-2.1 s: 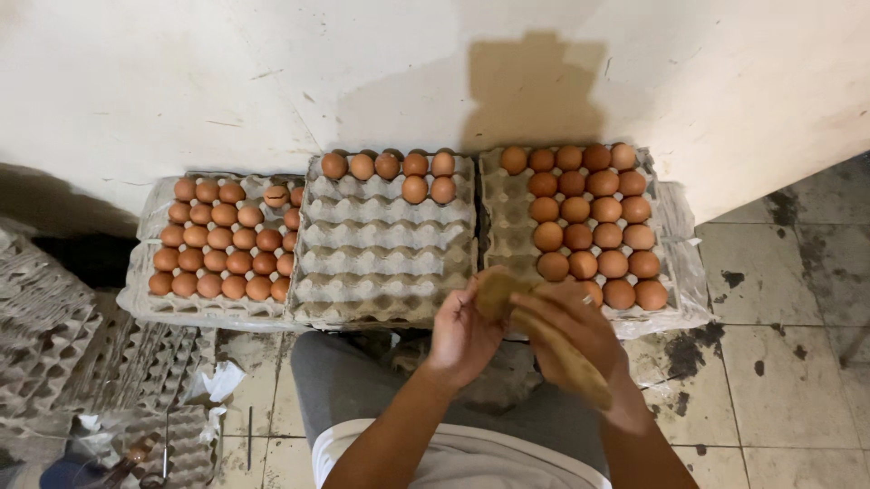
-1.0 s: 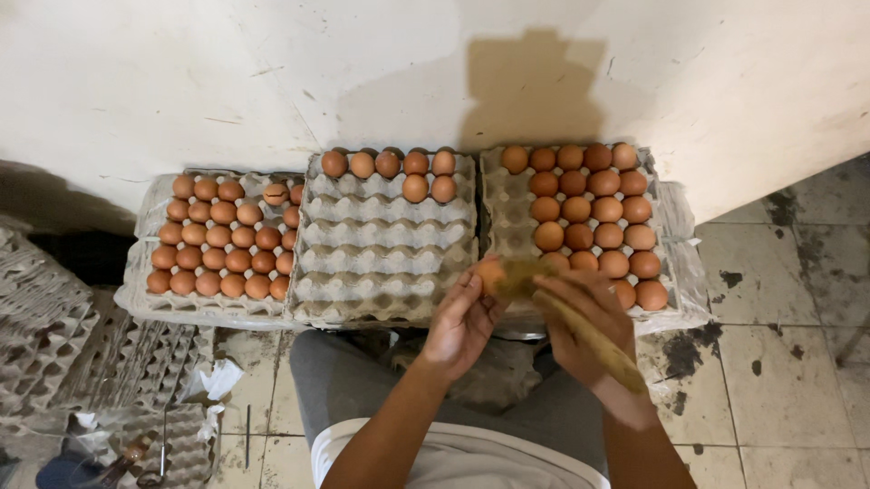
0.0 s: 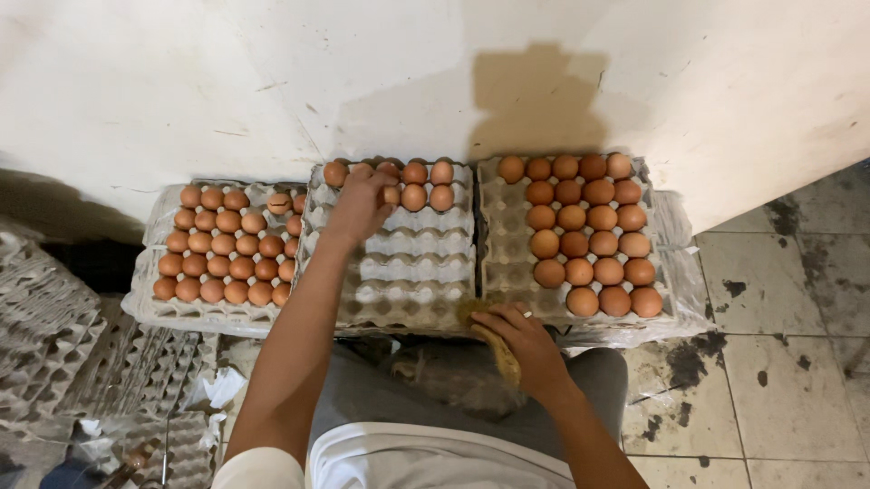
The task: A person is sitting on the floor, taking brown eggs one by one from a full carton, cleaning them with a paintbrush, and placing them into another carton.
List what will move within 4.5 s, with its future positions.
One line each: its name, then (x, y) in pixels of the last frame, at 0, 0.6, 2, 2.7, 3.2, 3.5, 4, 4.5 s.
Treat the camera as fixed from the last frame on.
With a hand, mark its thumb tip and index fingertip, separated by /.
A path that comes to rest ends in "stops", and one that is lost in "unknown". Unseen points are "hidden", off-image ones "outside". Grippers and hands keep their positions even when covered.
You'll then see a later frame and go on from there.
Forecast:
wooden-handled paintbrush: (495, 340) (500, 351) (590, 346) (569, 331) (560, 325) (570, 335) (559, 320) (544, 333)
brown egg: (510, 168) (510, 168) (491, 262) (487, 275) (474, 281) (466, 277) (478, 270) (489, 271)
left hand: (391, 207)/(395, 181) (412, 193)/(417, 159) (492, 283)/(488, 250) (497, 299)/(499, 255) (483, 296)/(483, 255) (464, 284)/(486, 252) (465, 267)/(489, 247) (469, 266)/(496, 246)
right hand: (497, 335)/(471, 317) (493, 344)/(475, 319) (543, 315)/(548, 296) (566, 303)/(551, 281) (526, 308)/(524, 283) (511, 318)/(518, 288) (529, 287)/(520, 280) (512, 317)/(504, 307)

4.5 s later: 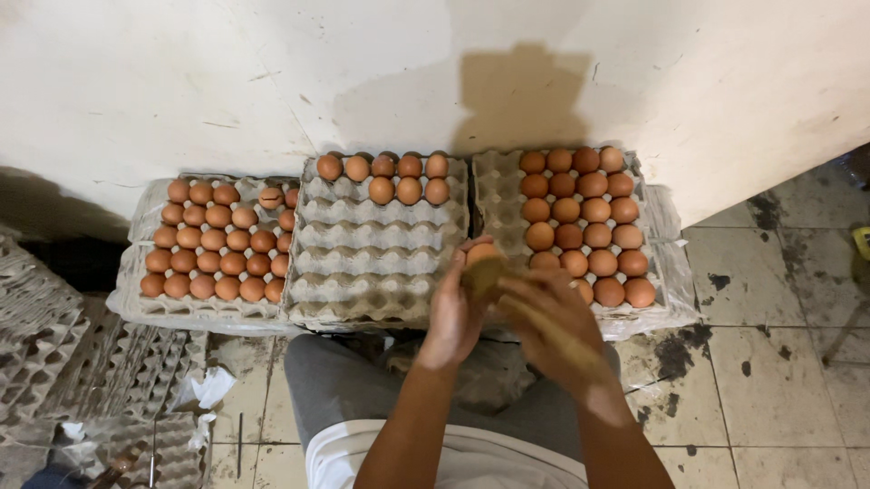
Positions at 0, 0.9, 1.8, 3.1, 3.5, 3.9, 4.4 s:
wooden-handled paintbrush: (538, 321) (533, 320) (546, 322) (561, 304) (577, 308) (583, 317) (580, 324)
left hand: (462, 256)/(489, 236) (467, 266)/(489, 245) (461, 261)/(488, 247) (497, 293)/(494, 241) (490, 288)/(488, 243) (486, 285)/(479, 248) (481, 285)/(480, 249)
right hand: (506, 306)/(499, 295) (507, 303)/(496, 290) (506, 307)/(499, 297) (532, 285)/(525, 278) (525, 288)/(521, 280) (528, 297)/(527, 283) (517, 308)/(521, 296)

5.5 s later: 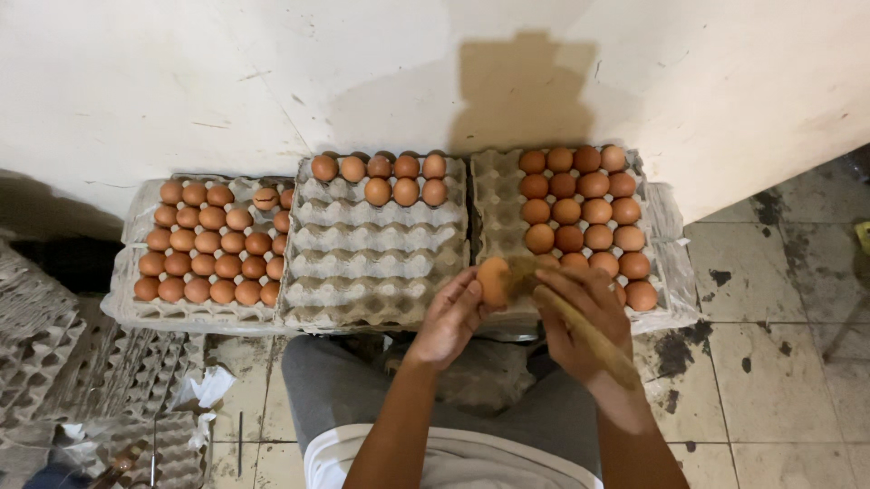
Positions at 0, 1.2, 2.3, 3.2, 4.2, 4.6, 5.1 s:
wooden-handled paintbrush: (572, 318) (557, 318) (570, 330) (662, 353) (570, 302) (560, 309) (570, 287)
brown egg: (495, 281) (502, 286) (348, 189) stops
brown egg: (545, 264) (545, 264) (545, 264) (526, 240) (491, 281) (488, 287) (471, 267)
left hand: (476, 283)/(494, 265) (503, 303)/(497, 260) (355, 204)/(342, 175) (533, 259)/(529, 225) (496, 305)/(499, 258) (491, 309)/(501, 266) (476, 293)/(465, 233)
right hand: (539, 294)/(534, 288) (533, 291)/(533, 273) (544, 313)/(537, 298) (609, 324)/(623, 303) (525, 281)/(524, 255) (514, 296)/(509, 281) (531, 265)/(530, 256)

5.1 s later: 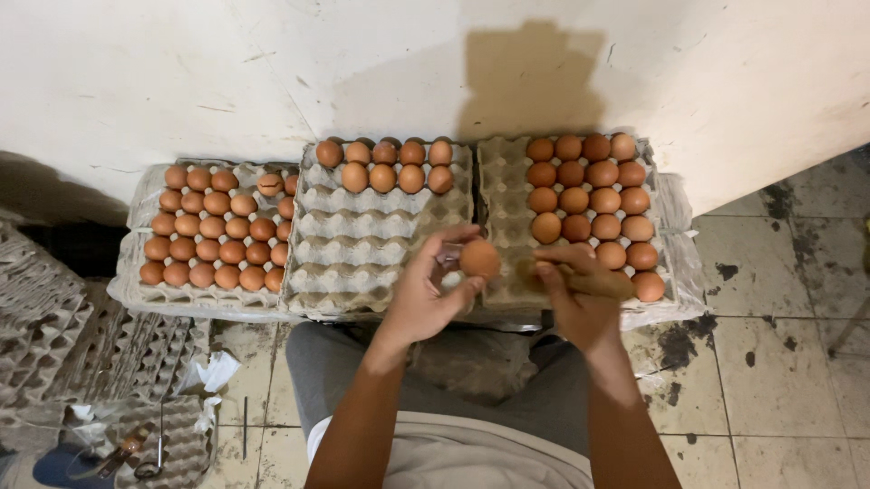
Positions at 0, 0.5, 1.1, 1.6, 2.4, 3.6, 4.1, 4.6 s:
wooden-handled paintbrush: (578, 281) (542, 282) (592, 306) (582, 298) (589, 313) (566, 329) (581, 312) (564, 330)
brown egg: (478, 259) (466, 247) (492, 264) (492, 265) (488, 265) (491, 255) (494, 251) (498, 251)
left hand: (483, 285)/(473, 225) (456, 254)/(454, 218) (494, 286)/(492, 232) (491, 283)/(498, 227) (480, 283)/(487, 237) (478, 261)/(489, 246) (480, 260)/(490, 241) (480, 262)/(483, 262)
right hand: (538, 258)/(538, 249) (524, 286)/(521, 271) (540, 282)/(542, 270) (534, 300)/(530, 282) (536, 296)/(532, 270) (518, 314)/(514, 296) (543, 290)/(542, 266) (514, 318)/(508, 290)

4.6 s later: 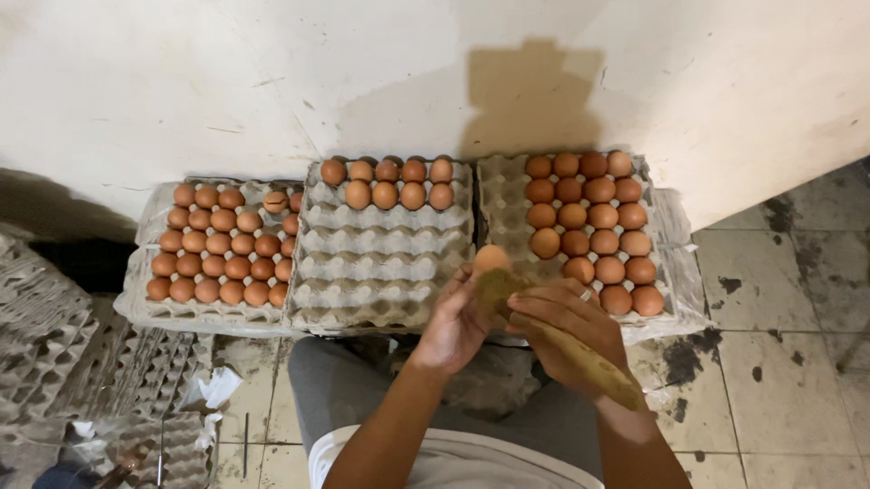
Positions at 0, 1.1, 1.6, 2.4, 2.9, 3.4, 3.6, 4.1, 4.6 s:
wooden-handled paintbrush: (557, 340) (535, 338) (545, 315) (535, 319) (568, 311) (614, 326) (578, 315) (565, 303) (497, 331)
brown egg: (492, 264) (488, 273) (487, 285) (486, 275) (487, 269) (500, 280) (499, 286) (489, 286) (319, 201)
left hand: (475, 275)/(478, 275) (471, 272)/(498, 257) (473, 276)/(500, 260) (471, 274)/(499, 258) (476, 273)/(487, 260) (507, 298)/(491, 247) (503, 300)/(496, 249) (492, 306)/(482, 260) (330, 217)/(302, 191)
right hand: (508, 328)/(502, 301) (501, 329)/(491, 305) (515, 310)/(519, 281) (505, 318)/(503, 304) (531, 288)/(532, 275) (551, 286)/(557, 278) (535, 301)/(542, 286) (553, 295)/(541, 273) (496, 331)/(472, 308)

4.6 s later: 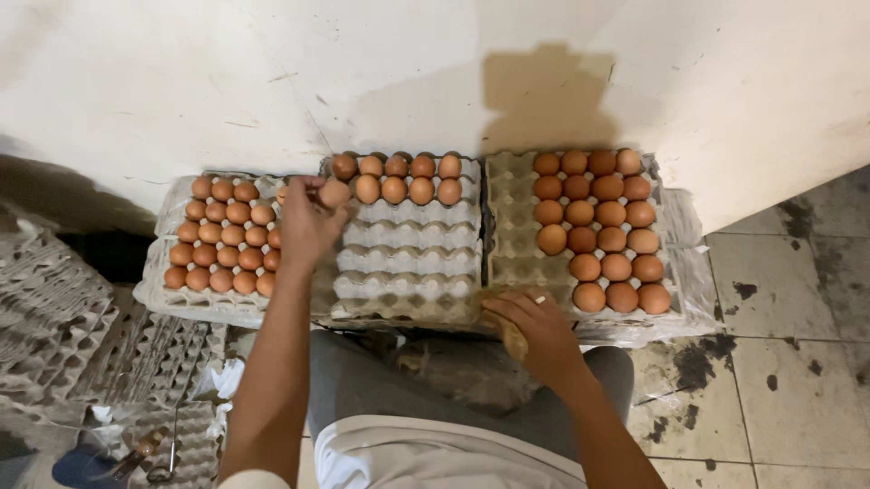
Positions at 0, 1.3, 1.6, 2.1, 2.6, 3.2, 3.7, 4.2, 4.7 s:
wooden-handled paintbrush: (506, 325) (565, 328) (566, 330) (565, 326) (599, 319) (571, 325) (558, 310) (545, 318) (547, 334)
brown egg: (552, 239) (553, 236) (545, 228) (480, 226) (496, 269) stops
left hand: (345, 209)/(318, 183) (551, 251)/(554, 220) (552, 245)/(546, 211) (458, 229)/(483, 217) (498, 290)/(496, 246) (501, 295)/(504, 252) (482, 266)/(512, 255) (479, 263)/(509, 267) (488, 274)/(521, 252)
right hand: (505, 325)/(481, 302) (546, 327)/(540, 310) (546, 325)/(541, 308) (546, 322)/(538, 312) (542, 285)/(551, 275) (532, 301)/(525, 296) (526, 299)/(523, 286) (531, 309)/(523, 294) (517, 320)/(507, 303)

